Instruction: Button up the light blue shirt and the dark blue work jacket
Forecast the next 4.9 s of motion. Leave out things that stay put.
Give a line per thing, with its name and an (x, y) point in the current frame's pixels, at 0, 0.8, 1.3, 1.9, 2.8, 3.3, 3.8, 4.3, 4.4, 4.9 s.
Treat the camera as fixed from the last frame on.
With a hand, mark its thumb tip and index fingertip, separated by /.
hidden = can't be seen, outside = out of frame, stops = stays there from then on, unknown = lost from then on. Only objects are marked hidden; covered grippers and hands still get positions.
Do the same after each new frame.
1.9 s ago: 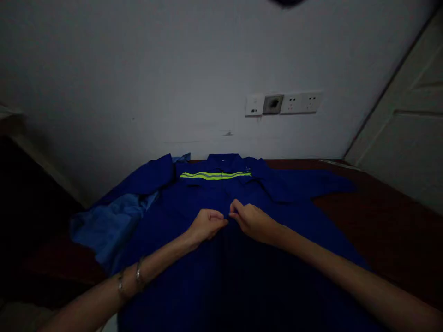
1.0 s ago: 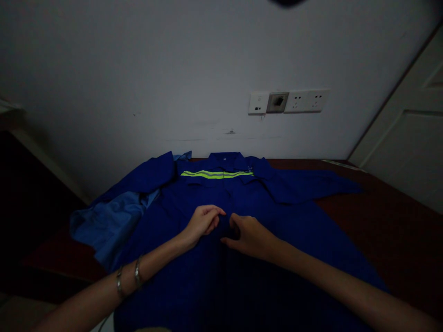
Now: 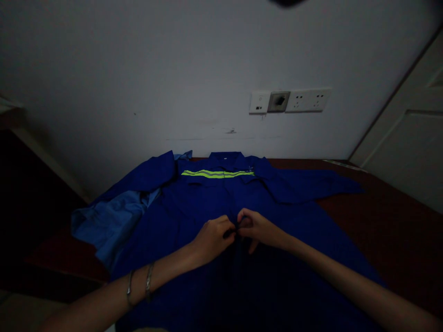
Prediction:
dark blue work jacket with reflective stripe: (233, 223) (234, 225) (233, 223) (230, 214) (228, 197) (230, 200) stops
left hand: (232, 234)/(237, 235) (230, 229)/(233, 233) (224, 226)/(224, 228) unknown
right hand: (238, 233)/(238, 223) (242, 231)/(241, 238) (245, 222)/(250, 232) (246, 211)/(242, 195) (241, 184)/(240, 176) (246, 222)/(239, 224) (237, 223)/(238, 224) (234, 219)/(237, 218) stops

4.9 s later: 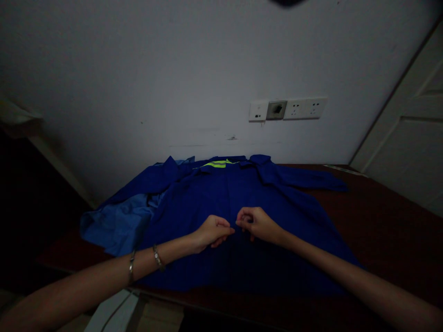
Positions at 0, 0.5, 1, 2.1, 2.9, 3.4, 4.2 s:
left hand: (237, 230)/(227, 235) (235, 226)/(230, 232) (234, 230)/(240, 230) (233, 234)/(235, 230) (237, 231)/(232, 236) (240, 226)/(228, 235) (235, 232)/(226, 236)
right hand: (235, 223)/(237, 224) (238, 227)/(237, 228) (236, 237)/(235, 233) (246, 233)/(240, 227) (240, 231)/(236, 230) (239, 223)/(236, 226) (239, 221)/(234, 225)

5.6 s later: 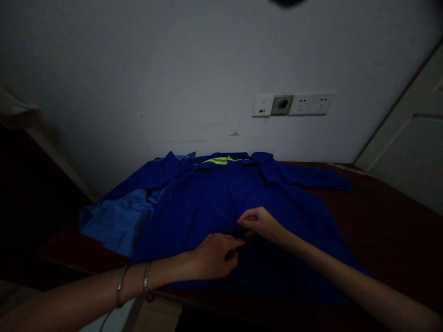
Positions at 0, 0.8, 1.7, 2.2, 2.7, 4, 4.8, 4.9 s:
left hand: (235, 257)/(248, 248) (235, 224)/(237, 226) (231, 225)/(234, 227) (230, 224)/(233, 227) (231, 224)/(234, 227) (232, 224)/(230, 229) (225, 215)/(228, 217) (221, 210)/(223, 211)
right hand: (236, 223)/(239, 226) (238, 220)/(241, 222) (244, 223)/(247, 230) (245, 221)/(248, 230) (244, 222)/(247, 230) (239, 219)/(240, 221) (244, 211)/(246, 212) (248, 208)/(249, 210)

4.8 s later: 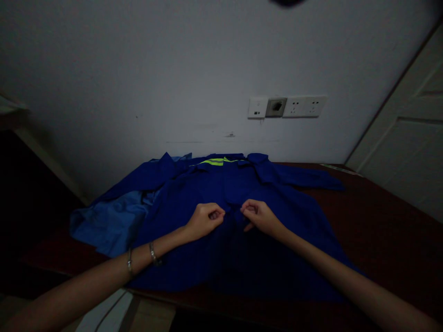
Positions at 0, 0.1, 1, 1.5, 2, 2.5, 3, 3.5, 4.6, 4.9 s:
left hand: (221, 215)/(224, 217) (217, 211)/(219, 212) (233, 234)/(228, 233) (232, 225)/(229, 227) (234, 235)/(228, 237) (232, 225)/(227, 230) (234, 229)/(231, 231) (232, 231)/(226, 234) (229, 219)/(226, 223) (231, 225)/(227, 227)
right hand: (240, 212)/(241, 212) (243, 208)/(245, 210) (246, 201)/(248, 206) (234, 228)/(234, 229) (231, 221)/(232, 223) (235, 217)/(235, 221) (234, 220)/(234, 224) (235, 223)/(235, 227) (234, 225)/(230, 221) (234, 222)/(231, 219)

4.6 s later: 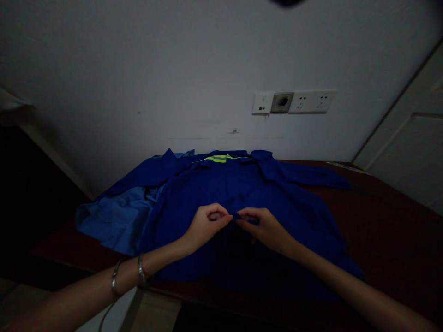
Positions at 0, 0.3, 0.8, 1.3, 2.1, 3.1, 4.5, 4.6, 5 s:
dark blue work jacket with reflective stripe: (232, 202) (232, 201) (232, 202) (228, 205) (228, 201) (226, 202) (224, 193) stops
left hand: (233, 217)/(229, 220) (235, 223)/(230, 225) (234, 224)/(230, 227) (209, 174)/(208, 186) (216, 154)/(212, 152) (215, 147)/(215, 147) (180, 91)/(184, 90) (179, 82)/(184, 80) (188, 81)/(188, 77)
right hand: (237, 222)/(233, 218) (237, 220)/(234, 216) (241, 217)/(239, 214) (250, 220)/(256, 234) (250, 233)/(254, 244) (248, 236)/(250, 243) (252, 90)/(254, 95) (252, 86)/(255, 87) (256, 90)/(260, 86)

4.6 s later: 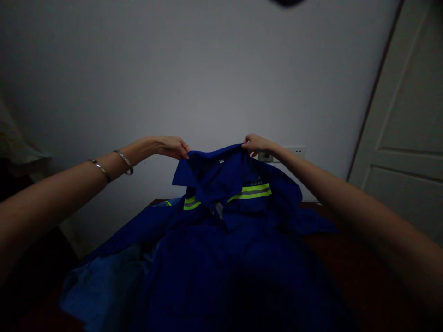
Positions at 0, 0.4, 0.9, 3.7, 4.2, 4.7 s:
dark blue work jacket with reflective stripe: (225, 245) (227, 246) (223, 242) hidden (131, 269) (131, 269)
left hand: (185, 151)/(189, 149) (192, 149)/(192, 146) (218, 135)/(216, 135) unknown
right hand: (241, 150)/(244, 151) (245, 153)/(247, 151) (220, 144)/(221, 145) (169, 279)/(174, 245) (232, 248)/(229, 230) (250, 239)/(254, 227)

